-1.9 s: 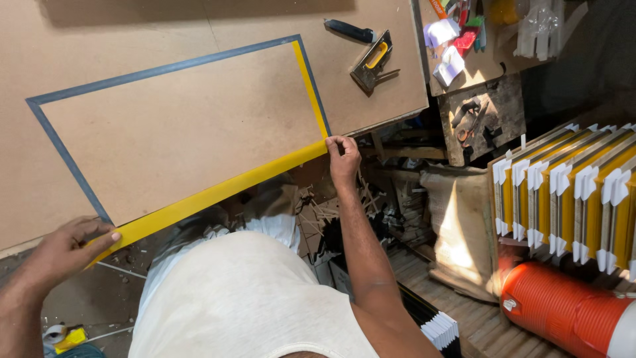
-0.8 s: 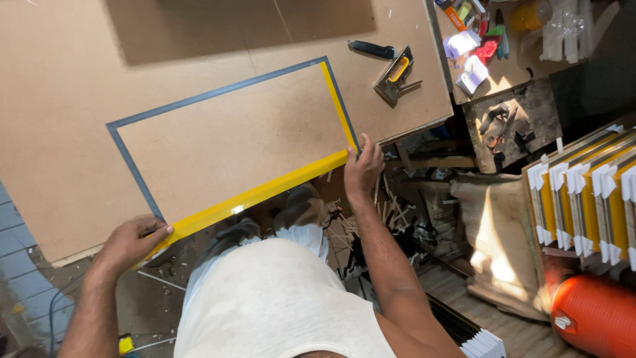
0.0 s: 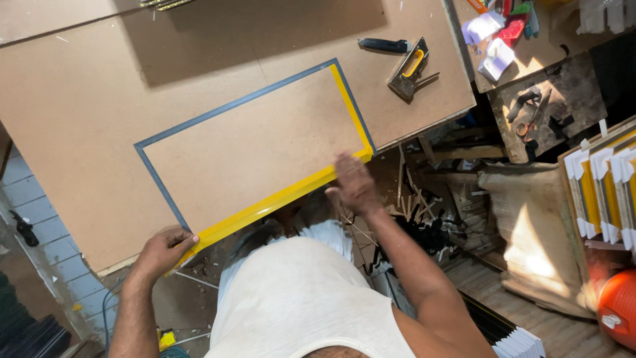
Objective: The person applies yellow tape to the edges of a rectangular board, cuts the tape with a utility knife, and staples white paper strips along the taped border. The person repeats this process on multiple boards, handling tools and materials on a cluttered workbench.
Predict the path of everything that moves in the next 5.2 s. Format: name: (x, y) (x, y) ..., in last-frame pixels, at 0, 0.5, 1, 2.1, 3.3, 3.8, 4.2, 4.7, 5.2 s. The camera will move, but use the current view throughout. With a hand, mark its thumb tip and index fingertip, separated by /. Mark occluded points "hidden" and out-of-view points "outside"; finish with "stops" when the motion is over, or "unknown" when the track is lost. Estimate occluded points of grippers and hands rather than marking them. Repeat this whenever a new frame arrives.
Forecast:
yellow tape roll: (179, 257) (206, 230) (210, 231) (215, 231) (191, 209) (195, 214) stops
black utility knife: (384, 45) (384, 45) (378, 24) (232, 233) (253, 125) stops
left hand: (198, 234)/(193, 238) (228, 210)/(219, 218) (223, 215)/(217, 220) (217, 218)/(215, 217) (231, 221)/(210, 201) (229, 224)/(216, 212) (225, 224)/(218, 213) (229, 226)/(215, 208) (227, 226)/(211, 212)
right hand: (324, 188)/(334, 151) (400, 61)/(418, 37) (379, 19)/(370, 12) (232, 245)/(221, 223) (239, 208)/(209, 212) (362, 144)/(342, 143) (380, 140)/(363, 137) (271, 203)/(247, 201) (358, 144)/(332, 148)

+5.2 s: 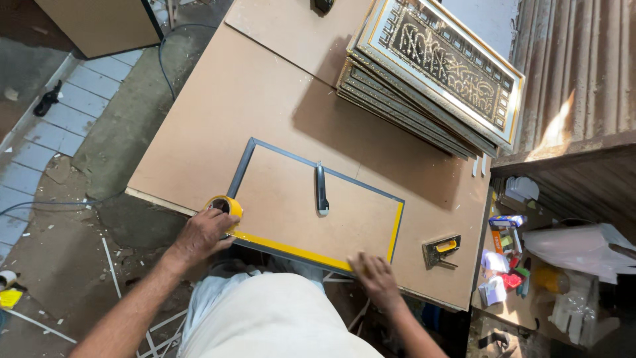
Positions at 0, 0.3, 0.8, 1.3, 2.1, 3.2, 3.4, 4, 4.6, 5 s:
yellow tape roll: (225, 211) (220, 210) (229, 223) (215, 254) (214, 242) (214, 248) (212, 249) (206, 243) (196, 231) (193, 235)
black utility knife: (322, 190) (322, 190) (322, 190) (322, 190) (322, 190) (245, 238) (241, 242) (272, 229) (325, 211) (325, 211)
left hand: (232, 240)/(237, 219) (238, 235)/(234, 208) (242, 223)/(233, 209) (230, 245)/(217, 241) (225, 229)/(221, 233) (225, 226)/(218, 226) (223, 226)/(216, 224) (215, 234)/(208, 233) (224, 223)/(198, 214) (219, 220)/(192, 217)
right hand: (367, 271)/(350, 256) (385, 264)/(382, 247) (241, 217)/(244, 212) (254, 151)/(257, 146) (241, 144)/(254, 119) (256, 243)/(243, 224) (255, 250)/(238, 230) (276, 237)/(265, 218) (236, 223)/(219, 217) (236, 164)/(227, 160)

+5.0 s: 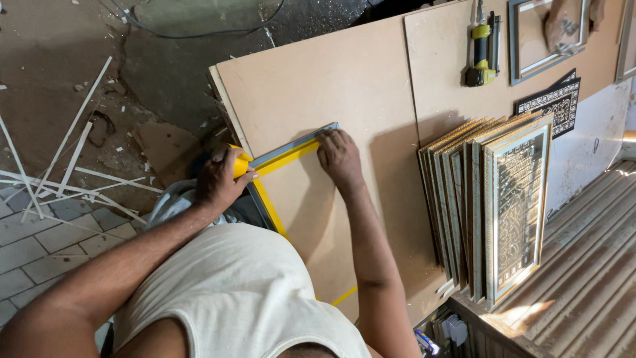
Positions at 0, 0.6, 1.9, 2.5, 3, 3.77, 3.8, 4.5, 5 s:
yellow tape roll: (234, 162) (242, 161) (339, 170) (338, 172) (341, 173) (362, 142) (360, 135) (332, 129) (331, 130)
left hand: (263, 169)/(247, 147) (264, 170)/(251, 146) (340, 184)/(339, 170) (336, 175)/(337, 168) (339, 173)/(339, 170) (360, 159)/(361, 155) (358, 151)/(357, 147) (329, 137)/(326, 131) (327, 136)/(325, 128)
right hand: (317, 140)/(314, 131) (280, 171)/(295, 151) (369, 281)/(365, 283) (375, 270)/(373, 273) (373, 250)/(390, 258) (360, 250)/(388, 266) (359, 250)/(388, 266) (365, 251)/(389, 266) (296, 129)/(340, 151)

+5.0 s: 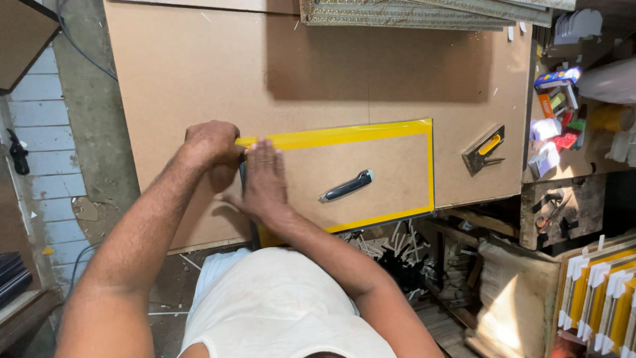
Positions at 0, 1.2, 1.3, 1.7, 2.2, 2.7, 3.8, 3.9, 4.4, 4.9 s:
rectangular picture frame with brown backing: (340, 181) (340, 181) (340, 181) (340, 181) (340, 181) (340, 181) (354, 182) (354, 177) (364, 172) (312, 182)
yellow tape roll: (237, 146) (232, 143) (233, 143) (195, 119) (195, 135) stops
black utility knife: (347, 186) (248, 167) (249, 166) (287, 185) (287, 194) (287, 194) (287, 194) (288, 195) (408, 146) (466, 110)
left hand: (243, 153)/(235, 147) (243, 152)/(240, 140) (244, 151)/(241, 139) (223, 127)/(220, 120) (275, 156)/(273, 146) (265, 151)/(262, 145) (266, 155)/(258, 143) (278, 175)/(261, 155) (422, 173)/(397, 135) (346, 218)/(358, 189)
right hand: (223, 195)/(263, 144) (245, 175)/(255, 168) (245, 174)/(256, 168) (286, 197)/(295, 178) (285, 165)/(281, 145) (407, 134)/(411, 128) (457, 139)/(469, 132) (480, 139)/(486, 150) (531, 172)/(545, 172) (533, 132)/(548, 130)

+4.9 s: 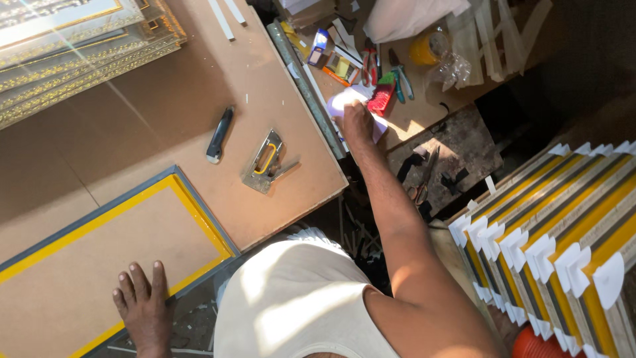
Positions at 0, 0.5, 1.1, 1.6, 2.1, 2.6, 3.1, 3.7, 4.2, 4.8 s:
rectangular picture frame with brown backing: (94, 283) (47, 291) outside outside outside outside (77, 293) (71, 302) (82, 301) (78, 303)
metal staple gun with yellow grip: (265, 162) (265, 162) (265, 162) (265, 162) (265, 162) (265, 162) (265, 162) (265, 162) (261, 194) (227, 210)
white paper corner strip: hidden (343, 94) (153, 194) (146, 189) (136, 196) (129, 246) (199, 225) (201, 211) stops
left hand: (170, 294)/(158, 264) (65, 316)/(55, 288) (137, 215)/(109, 190) (128, 203)/(108, 189) (131, 210)/(120, 191) (90, 279)/(56, 245) (146, 302)/(131, 278) (214, 224)/(203, 210) (217, 222)/(205, 212) (215, 220)/(204, 206)
right hand: (328, 114)/(342, 105) (355, 95)/(354, 94) (196, 193)/(202, 181) (180, 190)/(185, 182) (158, 193)/(157, 183) (144, 250)/(153, 229) (218, 223)/(209, 224) (237, 215)/(220, 203) (265, 200)/(267, 190) (221, 220)/(240, 210)

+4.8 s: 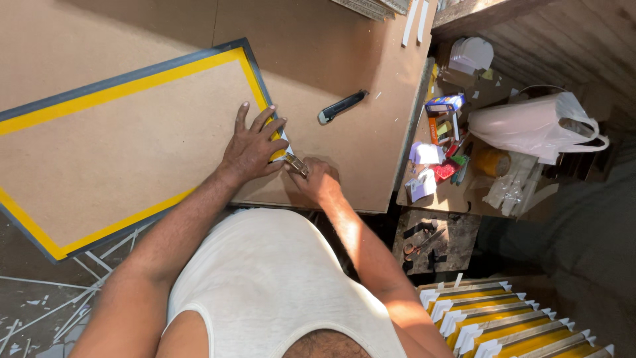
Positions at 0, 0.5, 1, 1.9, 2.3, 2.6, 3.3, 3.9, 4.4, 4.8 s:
rectangular picture frame with brown backing: (129, 149) (129, 143) (92, 235) (191, 239) (348, 247) (357, 303) (318, 302) (233, 198) (136, 148) (157, 154)
metal staple gun with yellow grip: (296, 165) (336, 156) (336, 156) (336, 156) (336, 156) (336, 156) (336, 156) (336, 156) (336, 156) (324, 157)
white paper corner strip: (285, 147) (282, 150) hidden hidden hidden hidden hidden (241, 53) hidden hidden
white paper corner strip: hidden hidden hidden hidden (463, 98) (408, 134) (429, 199) (336, 240) (284, 171) (285, 167)
left hand: (281, 166)/(283, 148) (43, 186)/outside outside unknown
right hand: (286, 169)/(304, 173) (281, 177)/(286, 154) (272, 156)/(264, 137) (439, 149)/(438, 146) (475, 128)/(488, 114) (397, 110)/(424, 91) (419, 227)/(441, 173) (346, 229)/(346, 232) (299, 178)/(288, 172) (324, 176)/(333, 162)

